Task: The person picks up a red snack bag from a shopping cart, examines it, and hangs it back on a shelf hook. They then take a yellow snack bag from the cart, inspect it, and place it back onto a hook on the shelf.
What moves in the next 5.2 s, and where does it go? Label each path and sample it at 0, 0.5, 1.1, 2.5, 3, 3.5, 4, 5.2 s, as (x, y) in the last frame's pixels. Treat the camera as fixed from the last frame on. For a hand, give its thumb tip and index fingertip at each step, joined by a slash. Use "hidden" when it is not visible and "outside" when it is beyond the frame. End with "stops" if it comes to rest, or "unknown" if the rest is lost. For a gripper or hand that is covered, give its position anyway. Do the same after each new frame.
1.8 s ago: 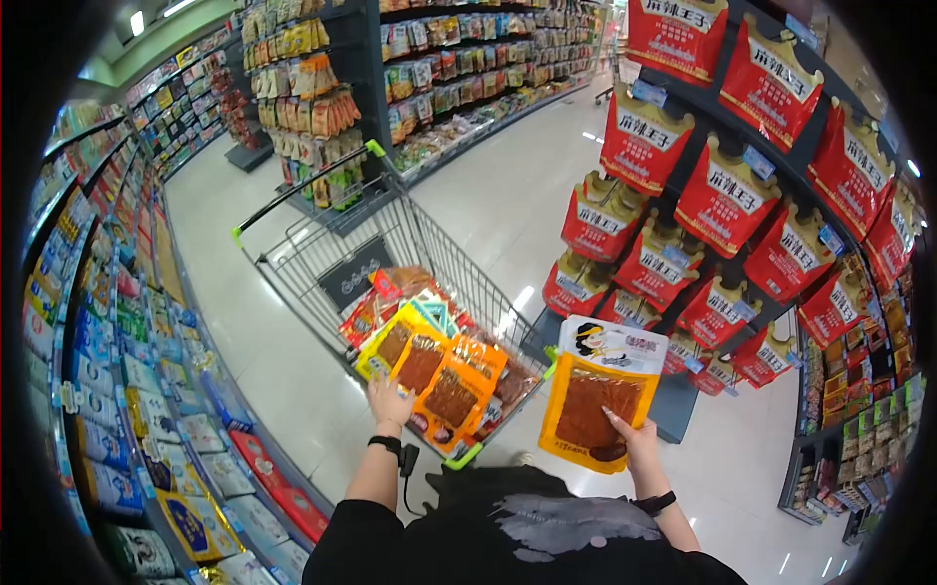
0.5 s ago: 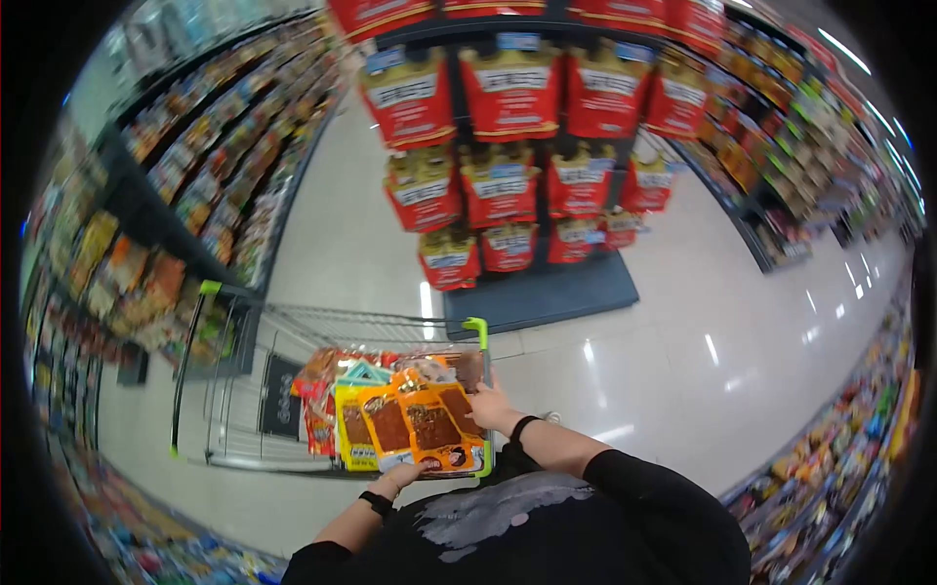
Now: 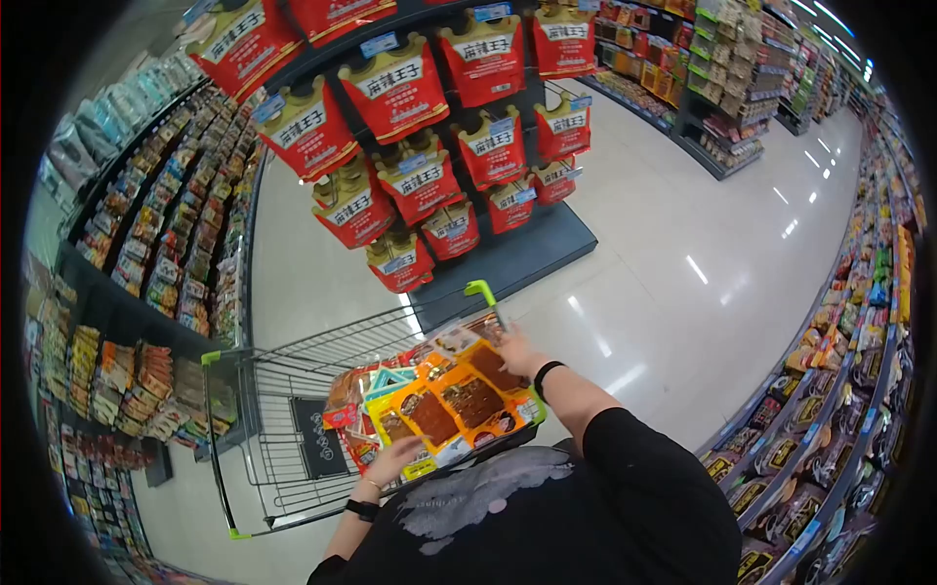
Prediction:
wire shopping cart with green corners: (378, 417) (421, 394) (532, 310) (732, 195) (746, 157) (755, 154) (732, 155) (721, 119)
yellow snack bag with white cartoon top: (486, 361) (785, 208) stops
left hand: (424, 450)/(427, 442) (290, 488)/(251, 479) (322, 400)/(318, 407) (687, 218)/(661, 205) (710, 166)/(695, 154) (681, 118)/(672, 99) (647, 85)/(636, 84) (718, 152)/(708, 146)
right hand: (499, 367)/(497, 349) (598, 339)/(605, 299) (694, 324)/(705, 300) (732, 264)/(741, 251) (755, 219)/(762, 216) (749, 194)/(746, 185) (798, 209)/(797, 211) (764, 160)/(765, 160)

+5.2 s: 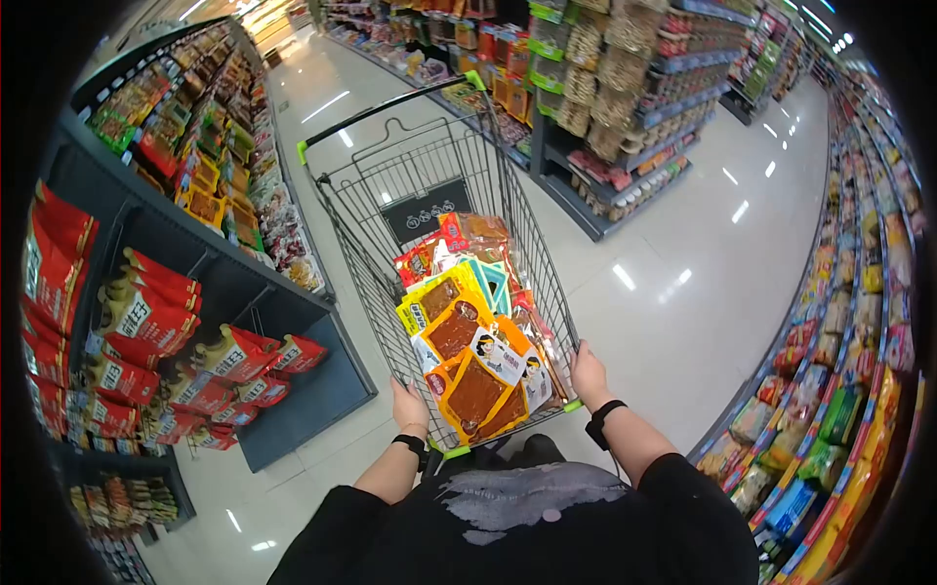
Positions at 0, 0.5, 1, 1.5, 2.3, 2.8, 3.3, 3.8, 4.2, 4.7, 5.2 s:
wire shopping cart with green corners: (447, 285) (433, 232) (421, 178) (397, 143) (374, 101) (364, 84) (360, 71) (357, 62) (354, 56) (351, 51) (352, 45)
left hand: (408, 386)/(390, 375) (400, 309)/(386, 303) (391, 224)/(378, 222) (369, 159)/(359, 160) (343, 106)/(337, 108) (337, 85)/(333, 88) (336, 71)/(331, 73) (335, 61)/(331, 63) (332, 55)/(328, 57) stops
right hand: (569, 352)/(579, 343) (557, 278)/(561, 275) (520, 178)/(523, 178) (474, 124)/(479, 125) (425, 78)/(429, 79) (407, 60)/(410, 61) (396, 47)/(400, 48) (390, 40)/(393, 41) (384, 36)/(387, 37) (380, 31)/(381, 27) (365, 39)/(367, 38)

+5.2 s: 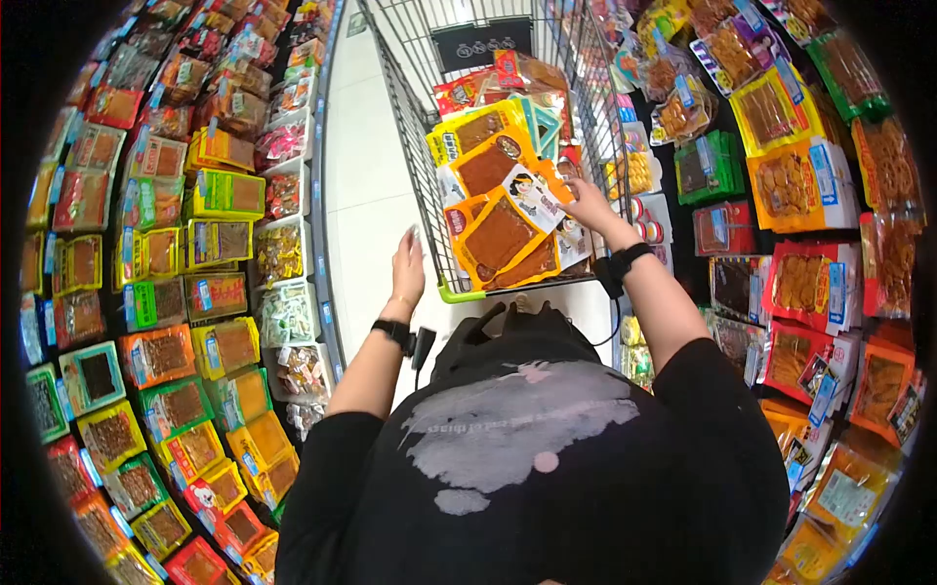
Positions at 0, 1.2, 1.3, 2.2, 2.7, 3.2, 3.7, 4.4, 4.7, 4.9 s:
yellow snack bag with white cartoon top: (505, 228) (541, 348) (537, 376) (532, 493) outside outside outside outside outside (554, 582)
left hand: (417, 241)/(413, 231) (495, 324)/(513, 285) (500, 353)/(522, 332) (503, 495)/(523, 481) outside outside outside outside (492, 581)/(509, 568) (460, 546)/(476, 533)
right hand: (558, 205)/(566, 184) (659, 388)/(663, 376) (628, 442)/(638, 427) (531, 573)/(561, 565) outside outside outside outside outside outside

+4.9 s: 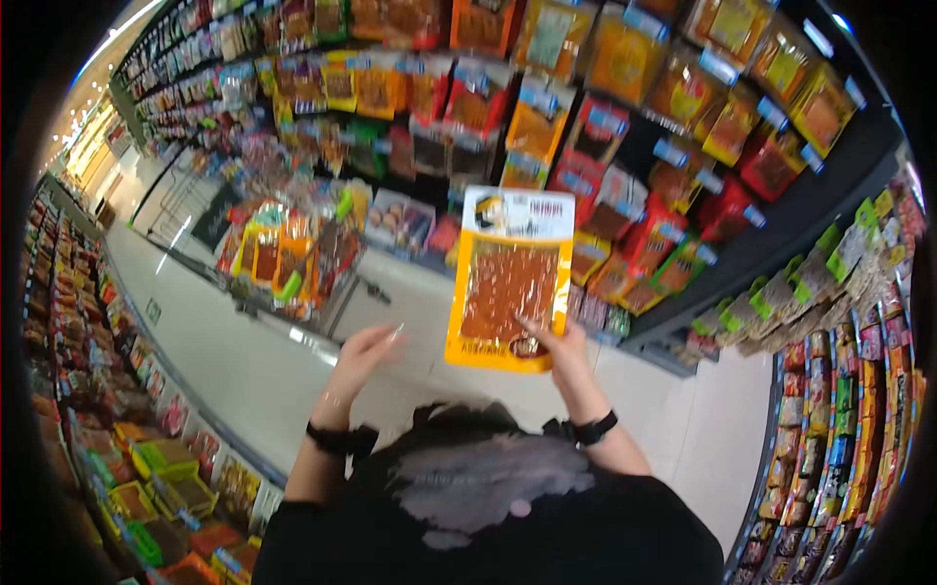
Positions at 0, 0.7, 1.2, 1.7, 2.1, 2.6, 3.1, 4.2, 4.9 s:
yellow snack bag with white cartoon top: (511, 281) (426, 272) (498, 181) (475, 235) (420, 217) (337, 219) (302, 366) outside outside
left hand: (391, 340)/(396, 328) (269, 322)/(276, 316) (255, 325)/(263, 318) (244, 347)/(252, 340) (234, 342)/(239, 333) (232, 406)/(235, 397) (335, 479)/(333, 468) (661, 572)/(649, 583) outside
right hand: (531, 323)/(534, 307) (439, 302)/(440, 297) (501, 272)/(517, 240) (495, 258)/(492, 245) (423, 245)/(416, 233) (358, 215)/(350, 215) (327, 343)/(317, 347) (626, 527)/(608, 540) outside

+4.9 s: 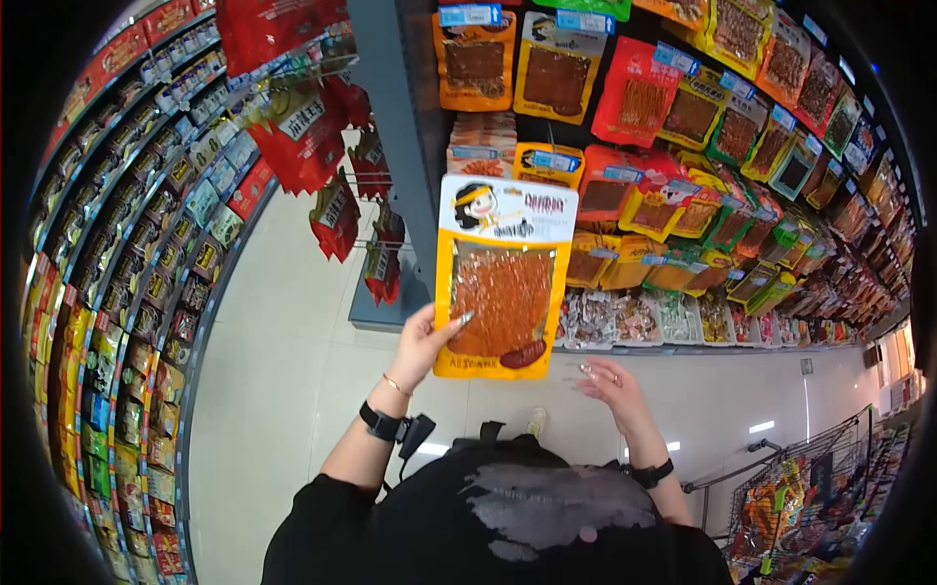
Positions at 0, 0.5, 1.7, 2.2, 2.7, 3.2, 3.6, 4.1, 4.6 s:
wire shopping cart with green corners: (794, 505) (794, 505) (794, 505) (794, 505) (794, 505) (794, 505) (794, 505) (810, 425) (803, 435)
yellow snack bag with white cartoon top: (502, 281) (582, 204) (608, 193) (606, 214) (643, 261) (637, 285) (682, 299) (791, 290) (804, 312)
left hand: (459, 323)/(462, 309) (547, 232)/(551, 221) (581, 192)/(587, 191) (589, 202)/(595, 206) (639, 247)/(644, 251) (637, 282)/(640, 275) (685, 292)/(678, 288) (783, 276)/(784, 278) (798, 300)/(798, 300)
right hand: (594, 378)/(590, 363) (646, 269)/(639, 253) (646, 241)/(666, 229) (563, 389)/(575, 403) (382, 415)/(377, 418) (517, 473)/(513, 476) (680, 476)/(676, 484) (814, 459)/(819, 473) (802, 459)/(808, 467)

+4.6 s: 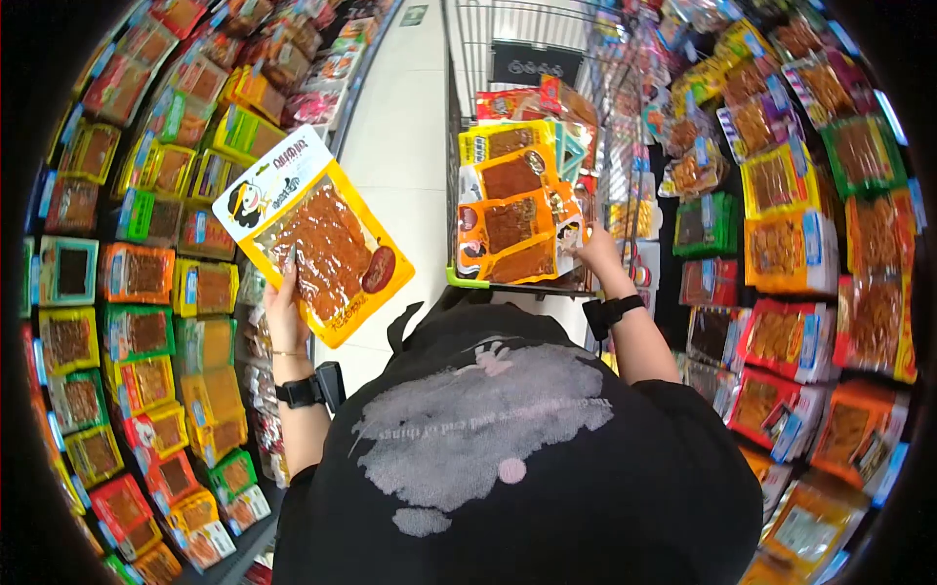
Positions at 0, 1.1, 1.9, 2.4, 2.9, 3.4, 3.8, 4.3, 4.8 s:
yellow snack bag with white cartoon top: (315, 237) (326, 465) (322, 575) outside (213, 557) outside outside outside outside
yellow snack bag with white cartoon top: (537, 253) (231, 456) (287, 523) (257, 548) (203, 512) (192, 571) outside outside outside
left hand: (288, 265)/(290, 249) (249, 475)/(242, 457) (313, 583)/(310, 568) (274, 576)/(267, 572) (224, 543)/(220, 570) outside outside outside outside
right hand: (568, 246)/(587, 226) (153, 431)/(148, 415) (219, 538)/(216, 529) (204, 527)/(192, 511) (198, 518)/(195, 515) outside outside outside outside

